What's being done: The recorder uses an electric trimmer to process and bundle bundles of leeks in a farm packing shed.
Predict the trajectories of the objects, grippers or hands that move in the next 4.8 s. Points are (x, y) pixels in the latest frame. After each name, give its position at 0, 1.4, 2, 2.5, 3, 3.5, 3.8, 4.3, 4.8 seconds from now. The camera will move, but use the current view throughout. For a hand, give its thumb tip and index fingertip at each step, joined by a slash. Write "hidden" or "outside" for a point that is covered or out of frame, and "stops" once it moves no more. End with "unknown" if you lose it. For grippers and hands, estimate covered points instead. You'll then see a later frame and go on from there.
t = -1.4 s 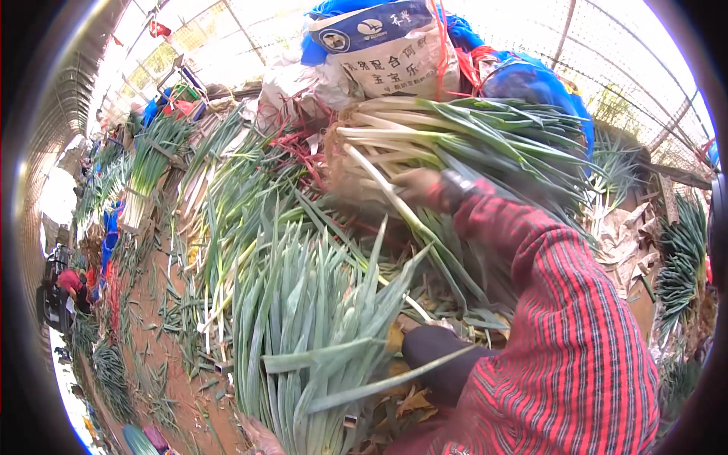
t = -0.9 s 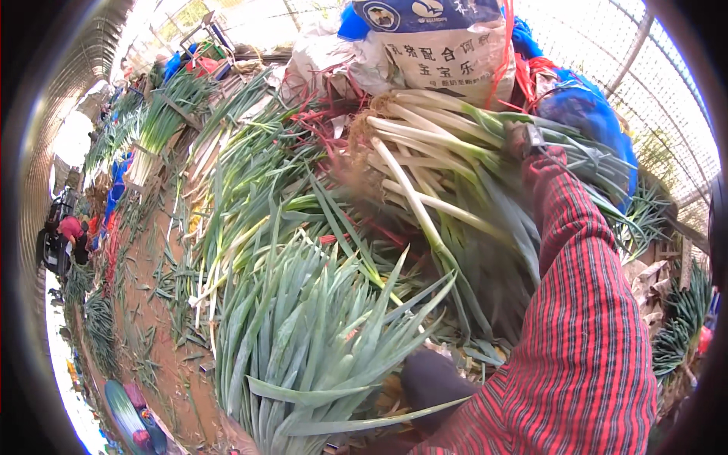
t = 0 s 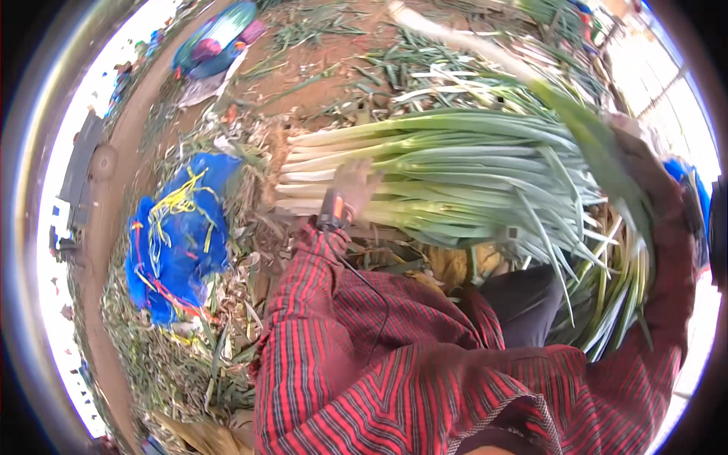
long leek with white stalk: (540, 85) (407, 122) (396, 115) (421, 111) (398, 121) (398, 121) hidden hidden hidden
left hand: (384, 173)/(372, 157) (363, 142)/(354, 132) (356, 150)/(353, 139) (355, 151)/(351, 138) (343, 133)/(349, 123) (397, 123)/(398, 107) unknown
right hand: (621, 167)/(609, 143) (422, 134)/(411, 124) (428, 134)/(421, 119) (441, 136)/(430, 121) (422, 135)/(423, 115) (510, 141)/(518, 130) (613, 253)/(609, 253) (638, 287)/(639, 288) (645, 284)/(650, 280)

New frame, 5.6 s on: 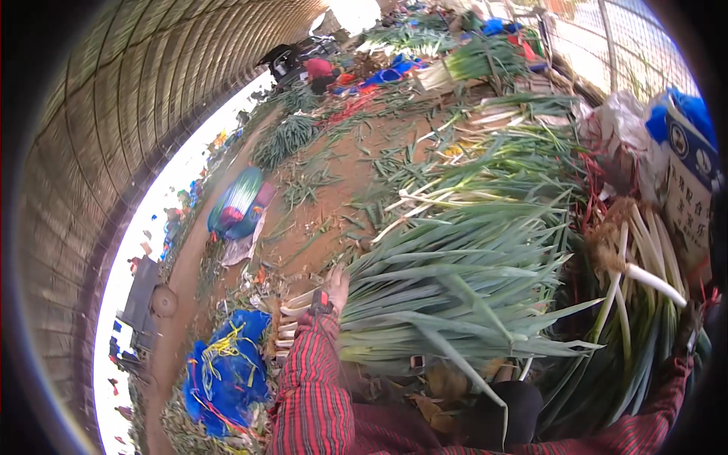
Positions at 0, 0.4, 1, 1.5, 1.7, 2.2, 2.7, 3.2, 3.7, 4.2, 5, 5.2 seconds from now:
long leek with bent leaf: (684, 305) (668, 254) (416, 300) (316, 300) (304, 298) (318, 291) (325, 288) (331, 287) (330, 287) (336, 286) (341, 282) (350, 271)
left hand: (347, 277)/(346, 263) (269, 373)/(262, 338) (194, 388)/(189, 370) (332, 315)/(330, 310) (340, 314)/(334, 308) (341, 321)/(335, 311) (312, 315)/(310, 308) (309, 314)/(307, 305) (318, 319)/(312, 308) (299, 317)/(294, 307) (324, 318)/(320, 306) (324, 320)/(320, 305)
right hand: (687, 310)/(691, 302) (667, 262)/(671, 234) (335, 285)/(321, 273) (354, 294)/(340, 285) (343, 291)/(328, 283) (350, 305)/(339, 299) (345, 310)/(337, 303) (346, 307)/(341, 301) (348, 305)/(342, 299) (347, 306)/(342, 300) (345, 298)/(340, 288) (371, 288)/(358, 276)

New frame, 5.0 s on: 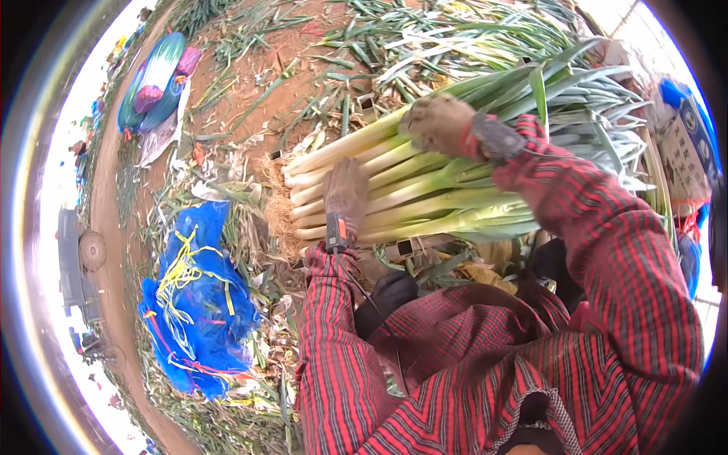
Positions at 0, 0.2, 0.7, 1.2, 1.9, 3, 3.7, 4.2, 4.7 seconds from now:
long leek with loose root skin: hidden hidden hidden hidden hidden (684, 226) (673, 212) hidden (612, 186)
left hand: (364, 178)/(353, 160) (361, 181)/(353, 158) (439, 121)/(426, 111) (432, 124)/(418, 113) (408, 126)/(399, 117) (413, 134)/(399, 121) (390, 131)/(376, 117) (416, 120)/(401, 108) (360, 219)/(356, 209)
right hand: (422, 141)/(407, 126) (478, 126)/(457, 108) (468, 125)/(453, 105) (589, 106)/(589, 92) (485, 79)/(484, 64) (636, 157)/(637, 148) (655, 217)/(660, 212) unknown

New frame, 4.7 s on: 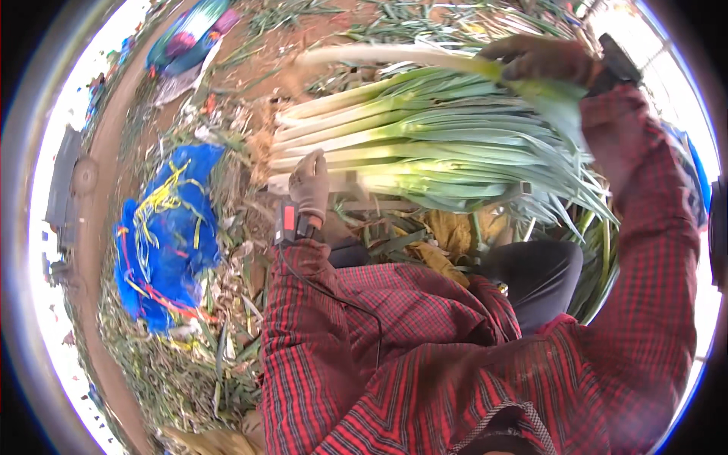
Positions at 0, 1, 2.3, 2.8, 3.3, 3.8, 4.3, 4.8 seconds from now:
long leek with loose root skin: (487, 68) (356, 158) (377, 152) (387, 152) (403, 112) (377, 137) (374, 137) (379, 153)
left hand: (325, 156)/(324, 150) (336, 185)/(328, 165) (273, 164)/(276, 158) (245, 151)/(255, 148) (256, 196)/(251, 195) (319, 165)/(314, 158) (319, 172)/(313, 162) (308, 174)/(306, 169)
right hand: (507, 78)/(479, 63) (397, 158)/(369, 146) (424, 151)/(390, 134) (435, 150)/(396, 141) (443, 128)/(421, 102) (396, 146)/(371, 129) (396, 141)/(369, 133) (394, 160)/(371, 148)

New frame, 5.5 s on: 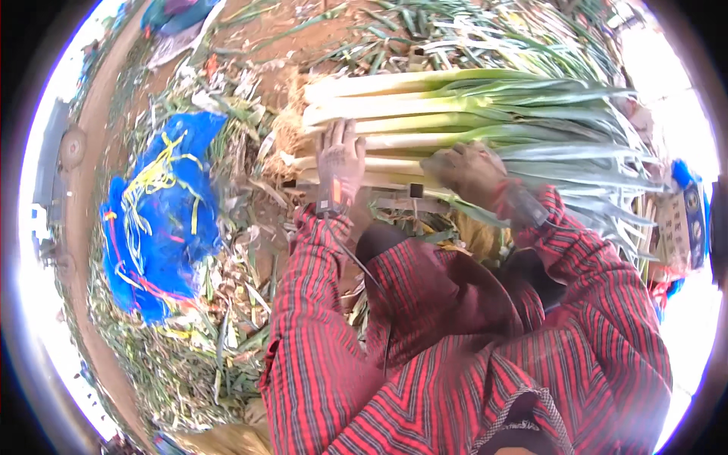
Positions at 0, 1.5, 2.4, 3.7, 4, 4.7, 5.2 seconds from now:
slender leek with white stalk: hidden (641, 242) (594, 236) (437, 124) (440, 137) (434, 144) (431, 149)
left hand: (364, 138)/(356, 119) (338, 156)/(341, 140) (377, 133)/(372, 116) (385, 145)/(382, 138) (366, 144)/(361, 135) (363, 146)/(358, 137) (354, 147)/(349, 138)
right hand: (447, 177)/(426, 162) (488, 157)/(493, 131) (588, 236)/(589, 238) (453, 137)/(432, 110) (445, 143)/(431, 117) (445, 158)/(430, 131) (444, 161)/(429, 138)

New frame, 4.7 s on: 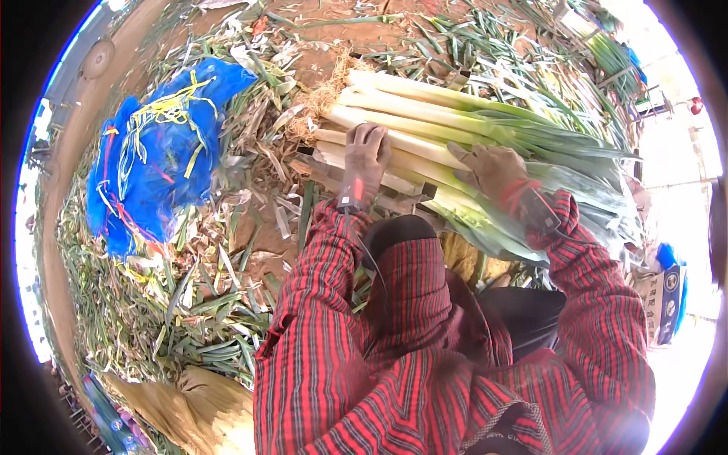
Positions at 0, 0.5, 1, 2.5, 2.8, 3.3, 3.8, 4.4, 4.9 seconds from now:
small bunch of leeks: (596, 329) (596, 329) (596, 329) (596, 329) (596, 332) (597, 332) (614, 335) (657, 338) (607, 319)
left hand: (388, 140)/(386, 130) (378, 138)/(377, 129) (425, 129)/(421, 128) (427, 114)/(418, 106) (438, 115)/(427, 107) (433, 117)/(421, 108) (412, 114)/(400, 104) (625, 268)/(624, 244) (610, 327)/(609, 314)
right hand: (460, 174)/(453, 146) (460, 174)/(453, 150) (463, 175)/(458, 154) (604, 331)/(604, 330) (588, 332)/(601, 336) (596, 333)/(600, 335) (611, 350)/(611, 344) (651, 368)/(651, 354) (598, 353)/(608, 343)

